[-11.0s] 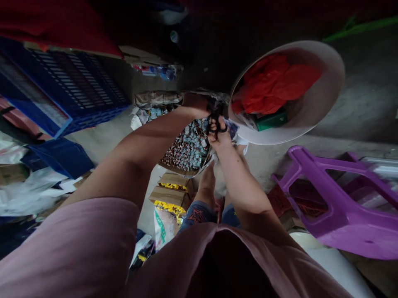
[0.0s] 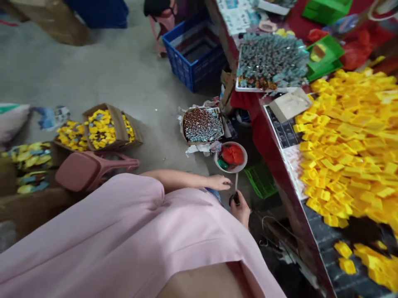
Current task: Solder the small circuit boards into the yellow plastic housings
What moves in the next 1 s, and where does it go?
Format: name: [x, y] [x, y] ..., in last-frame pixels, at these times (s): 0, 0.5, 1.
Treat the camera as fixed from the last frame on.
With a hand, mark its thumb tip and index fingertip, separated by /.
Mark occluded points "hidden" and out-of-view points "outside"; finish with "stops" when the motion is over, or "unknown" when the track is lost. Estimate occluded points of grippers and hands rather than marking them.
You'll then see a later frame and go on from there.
black-handled scissors: [236, 193] [218, 143] [190, 118]
left hand: [229, 187]/[227, 184] [179, 134]/[177, 134] [187, 120]/[185, 121]
right hand: [231, 196]/[235, 192] [210, 143]/[213, 147] [186, 117]/[189, 122]

